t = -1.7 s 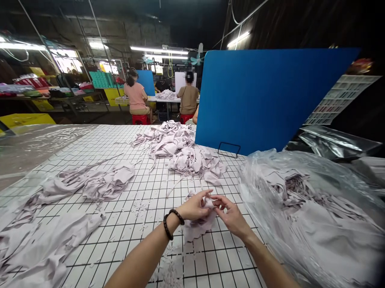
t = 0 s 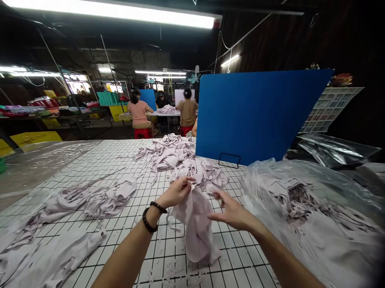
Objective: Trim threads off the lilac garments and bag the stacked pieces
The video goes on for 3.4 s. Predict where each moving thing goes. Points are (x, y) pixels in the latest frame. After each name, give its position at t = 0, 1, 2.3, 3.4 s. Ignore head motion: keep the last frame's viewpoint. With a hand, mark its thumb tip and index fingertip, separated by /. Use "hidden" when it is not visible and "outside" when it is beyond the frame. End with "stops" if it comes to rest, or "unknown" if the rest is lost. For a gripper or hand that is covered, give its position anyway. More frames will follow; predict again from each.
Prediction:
lilac garment: (197, 224) (195, 198) (193, 193) (195, 268)
left hand: (191, 187)/(195, 182) (199, 243)/(196, 231) (139, 185)/(139, 166) outside
right hand: (212, 219)/(212, 196) (200, 165)/(195, 165) (231, 173)/(234, 170) outside

